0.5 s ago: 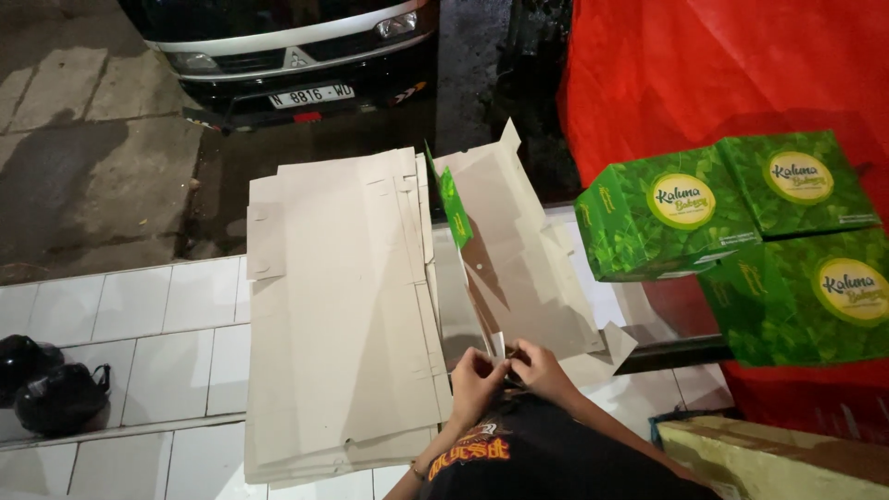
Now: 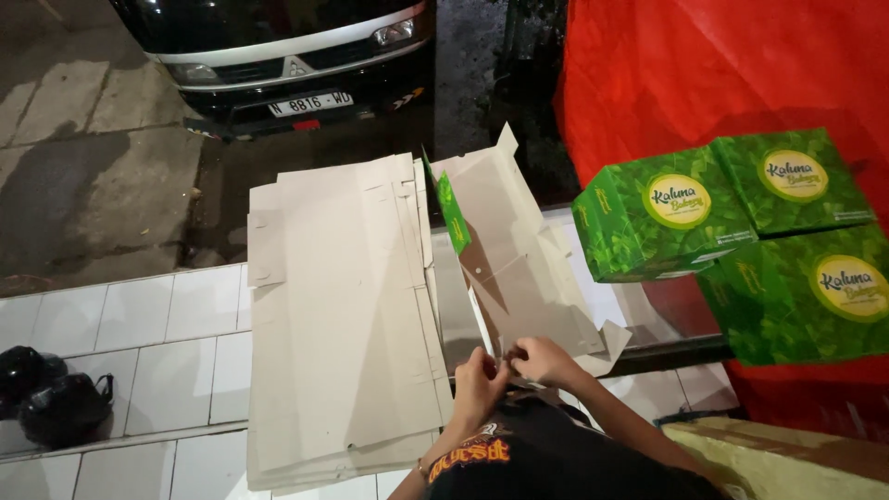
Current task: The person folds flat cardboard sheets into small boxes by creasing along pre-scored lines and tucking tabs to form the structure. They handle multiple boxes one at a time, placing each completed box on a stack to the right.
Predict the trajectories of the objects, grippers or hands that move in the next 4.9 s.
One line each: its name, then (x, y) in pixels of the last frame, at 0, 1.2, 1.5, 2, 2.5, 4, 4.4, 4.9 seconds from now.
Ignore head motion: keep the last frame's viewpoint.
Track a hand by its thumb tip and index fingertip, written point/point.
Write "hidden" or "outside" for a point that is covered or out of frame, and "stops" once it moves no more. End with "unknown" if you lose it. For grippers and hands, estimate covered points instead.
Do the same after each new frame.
partly folded cardboard box: (520, 260) (514, 275) (493, 273) (476, 276) (491, 272) (492, 280) stops
left hand: (506, 363)/(490, 366) (478, 354)/(465, 339) (429, 317)/(421, 309) (498, 422)/(486, 406) (519, 385)/(505, 387) (561, 366)/(553, 380) (559, 362)/(549, 375) (560, 370)/(532, 363)
right hand: (514, 361)/(515, 355) (572, 325)/(579, 297) (549, 348)/(539, 339) (505, 376)/(508, 382) (536, 365)/(532, 373) (566, 364)/(555, 364) (554, 358)/(549, 353) (556, 343)/(545, 346)

